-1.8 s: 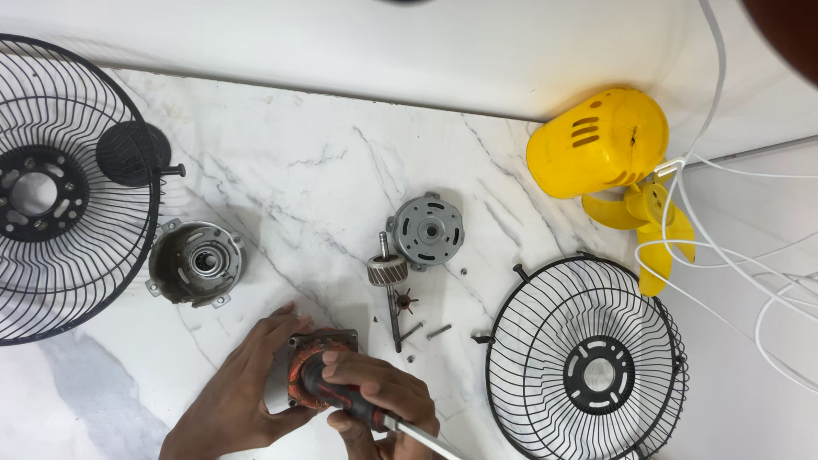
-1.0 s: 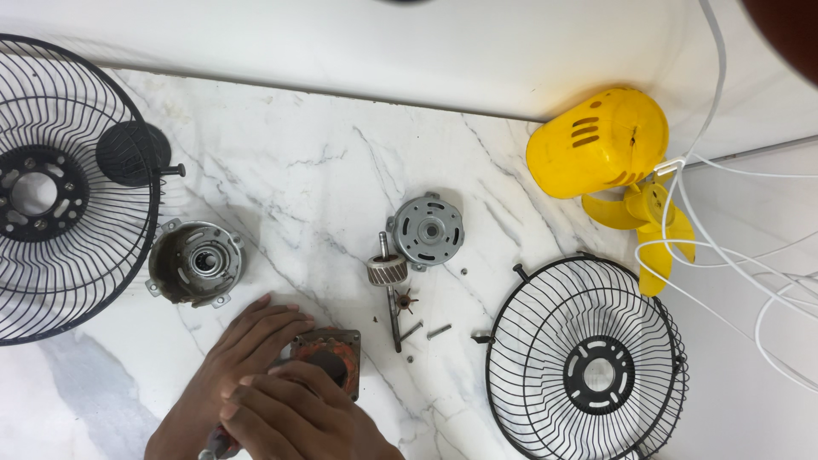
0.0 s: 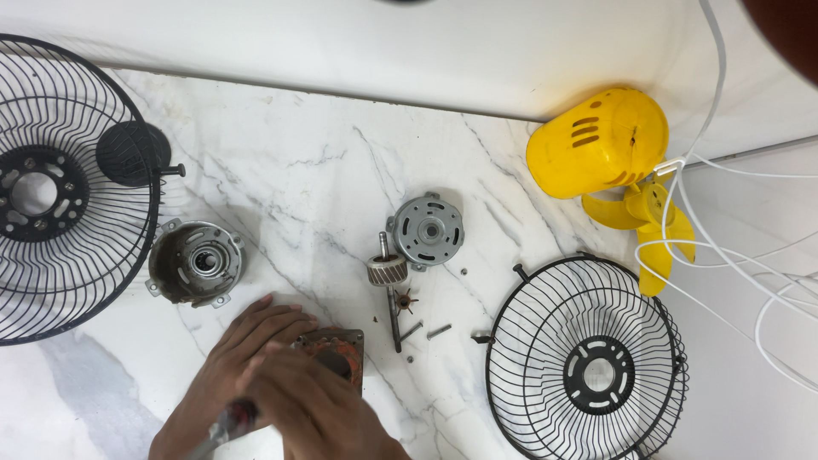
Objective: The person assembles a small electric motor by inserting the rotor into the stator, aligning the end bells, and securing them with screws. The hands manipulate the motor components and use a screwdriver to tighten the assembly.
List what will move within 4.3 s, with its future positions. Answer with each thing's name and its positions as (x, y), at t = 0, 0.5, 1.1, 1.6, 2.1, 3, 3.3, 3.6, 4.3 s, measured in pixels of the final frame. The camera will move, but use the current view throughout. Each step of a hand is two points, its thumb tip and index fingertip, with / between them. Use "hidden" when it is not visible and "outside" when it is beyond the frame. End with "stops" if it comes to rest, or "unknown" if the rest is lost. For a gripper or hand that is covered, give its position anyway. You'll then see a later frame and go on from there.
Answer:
motor stator with copper windings: (332, 359) (331, 364) (332, 363) (313, 362) (281, 359) (281, 365) (302, 363) (303, 356) (277, 330)
screwdriver with black and red handle: (238, 417) (216, 444) (222, 444) (347, 413) (334, 417) (343, 404) (346, 401) (359, 390) (336, 406)
left hand: (299, 376)/(306, 339) (294, 364)/(311, 321) (301, 369)/(314, 322) (309, 403)/(294, 323) (300, 402)/(279, 316) (309, 397)/(258, 342) (333, 390)/(292, 322) (320, 390)/(295, 318) (307, 373)/(231, 293)
right hand: (260, 406)/(254, 378) (247, 453)/(252, 420) (246, 446)/(240, 404) (357, 390)/(354, 373) (334, 397)/(336, 379) (348, 386)/(348, 367) (350, 384)/(353, 365) (349, 384)/(354, 350) (310, 400)/(336, 377)

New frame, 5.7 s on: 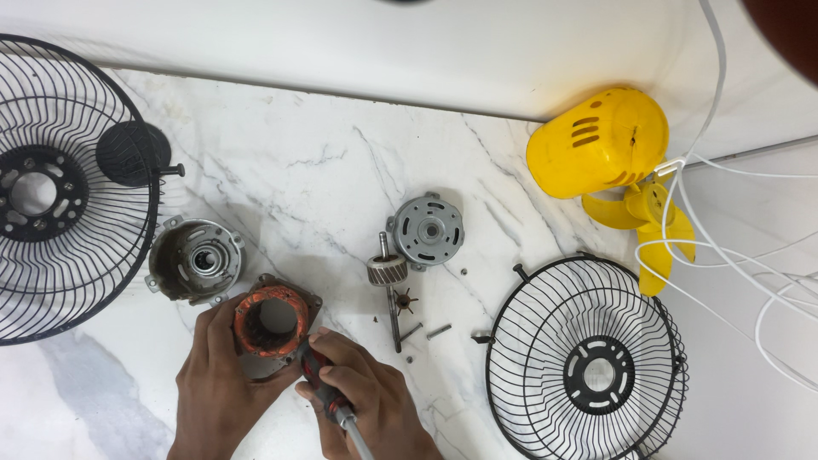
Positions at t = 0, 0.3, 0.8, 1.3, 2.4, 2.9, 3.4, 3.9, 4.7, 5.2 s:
motor stator with copper windings: (275, 322) (274, 322) (299, 331) (304, 330) (288, 349) (283, 346) (279, 347) stops
screwdriver with black and red handle: (332, 399) (351, 415) (386, 401) (393, 380) (416, 318) (412, 317) (397, 332) (410, 325) (439, 319) (389, 325)
left hand: (306, 358)/(237, 302) (305, 359)/(235, 301) (316, 388)/(250, 294) (286, 381)/(262, 294) (293, 383)/(264, 302) (293, 380)/(258, 302) (293, 381)/(253, 303) (297, 373)/(245, 301) (295, 375)/(234, 312) (292, 376)/(230, 311)
right hand: (302, 397)/(333, 374) (302, 405)/(352, 392) (344, 381)/(379, 361) (350, 373)/(388, 347) (393, 321)/(415, 290) (388, 322)/(409, 296) (367, 342)/(392, 314) (374, 334)/(402, 305) (413, 318)/(439, 300) (357, 331)/(382, 305)

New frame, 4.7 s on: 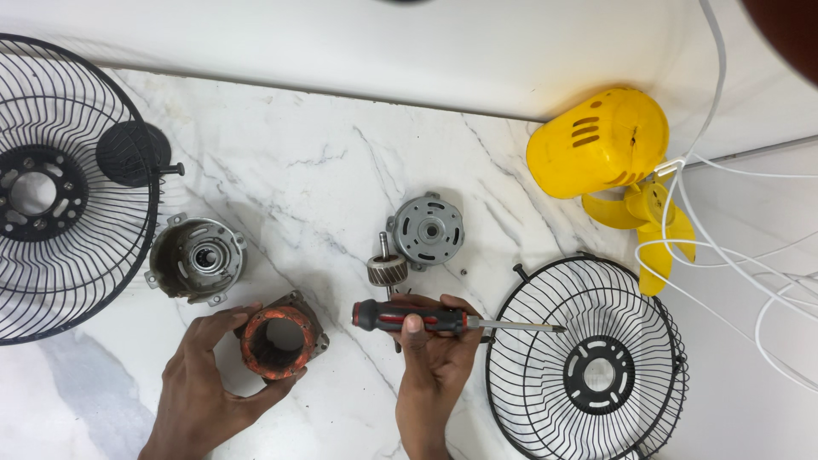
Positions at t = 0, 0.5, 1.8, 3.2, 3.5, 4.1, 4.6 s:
screwdriver with black and red handle: (437, 319) (388, 325) (380, 382) (293, 429) (328, 413) (411, 321) (403, 312)
left hand: (294, 375)/(232, 312) (291, 376)/(229, 311) (307, 369)/(249, 293) (299, 371)/(250, 300) (299, 375)/(249, 299) (295, 369)/(237, 304) (292, 370)/(236, 305)
right hand: (412, 319)/(437, 300) (356, 332)/(381, 305) (338, 377)/(375, 351) (282, 404)/(304, 373) (299, 391)/(332, 365) (381, 322)/(419, 295) (376, 311)/(403, 288)

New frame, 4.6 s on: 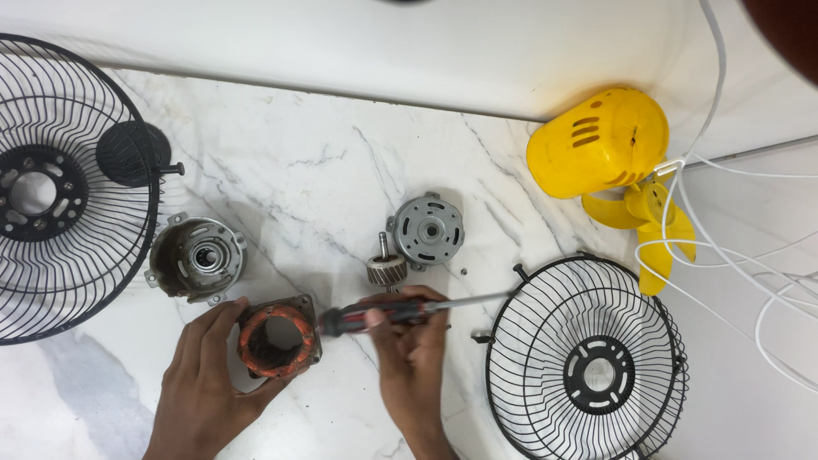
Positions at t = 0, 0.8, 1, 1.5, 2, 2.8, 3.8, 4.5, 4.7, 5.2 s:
screwdriver with black and red handle: (403, 312) (284, 434) (281, 428) (271, 430) (294, 409) (295, 409) (294, 428) (301, 415) stops
right hand: (375, 311)/(402, 288) (275, 431)/(300, 401) (264, 426)/(289, 401) (273, 433)/(278, 415) (276, 437)/(285, 416) (283, 423)/(300, 412) (296, 437)/(305, 413) (283, 431)/(305, 418) (285, 423)/(298, 407) (276, 437)/(303, 423)

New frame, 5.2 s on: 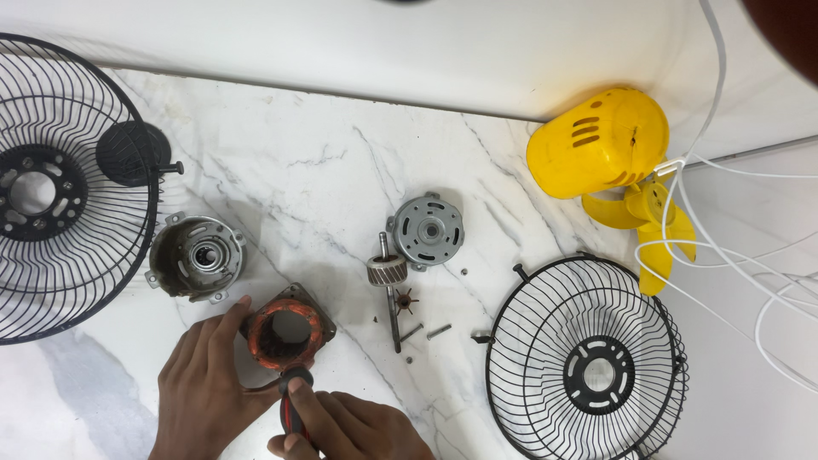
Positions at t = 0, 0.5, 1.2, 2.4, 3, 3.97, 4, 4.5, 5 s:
motor stator with copper windings: (288, 331) (288, 343) (281, 339) (286, 329) (299, 353) (289, 329) stops
screwdriver with black and red handle: (293, 415) (298, 432) (305, 431) (304, 412) (321, 411) (295, 409) (293, 412) (308, 415) (297, 409)
left hand: (294, 369)/(240, 303) (297, 385)/(237, 310) (284, 379)/(226, 307) (289, 365)/(228, 301) (296, 395)/(262, 313) (295, 368)/(245, 295) (296, 368)/(244, 295) (304, 371)/(239, 289) (302, 368)/(241, 288)
right hand: (274, 438)/(301, 424) (293, 444)/(299, 396) (297, 434)/(311, 395) (287, 439)/(300, 422) (299, 438)/(333, 410) (274, 428)/(304, 406) (272, 432)/(303, 411) (295, 429)/(320, 417) (279, 426)/(305, 415)

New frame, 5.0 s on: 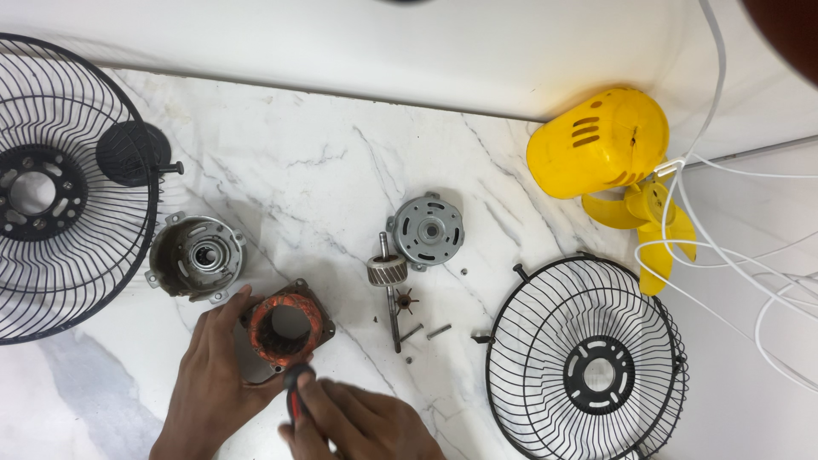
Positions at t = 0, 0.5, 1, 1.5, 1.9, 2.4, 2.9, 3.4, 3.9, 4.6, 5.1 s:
motor stator with copper windings: (288, 327) (287, 326) (271, 343) (260, 354) (283, 363) (279, 359) (301, 351) (299, 350) (297, 339) (306, 340) (312, 370)
screwdriver with black and red handle: (298, 409) (353, 390) (363, 381) (357, 388) (363, 384) (369, 384) (363, 385) (342, 402) (341, 364) (361, 346) (388, 344)
left hand: (302, 368)/(241, 288) (293, 366)/(232, 297) (290, 380)/(208, 310) (267, 373)/(222, 320) (309, 393)/(233, 319) (301, 397)/(261, 323) (321, 383)/(275, 320) (309, 389)/(271, 309) (298, 380)/(260, 297) (308, 382)/(274, 303) (297, 424)/(267, 308)
right hand: (280, 426)/(306, 415) (332, 382)/(357, 369) (330, 379)/(369, 344) (325, 376)/(361, 348) (333, 369)/(370, 344) (343, 369)/(374, 342) (340, 366)/(369, 340) (332, 378)/(354, 334) (348, 361)/(367, 335) (376, 360)/(388, 333) (396, 372)/(384, 361)

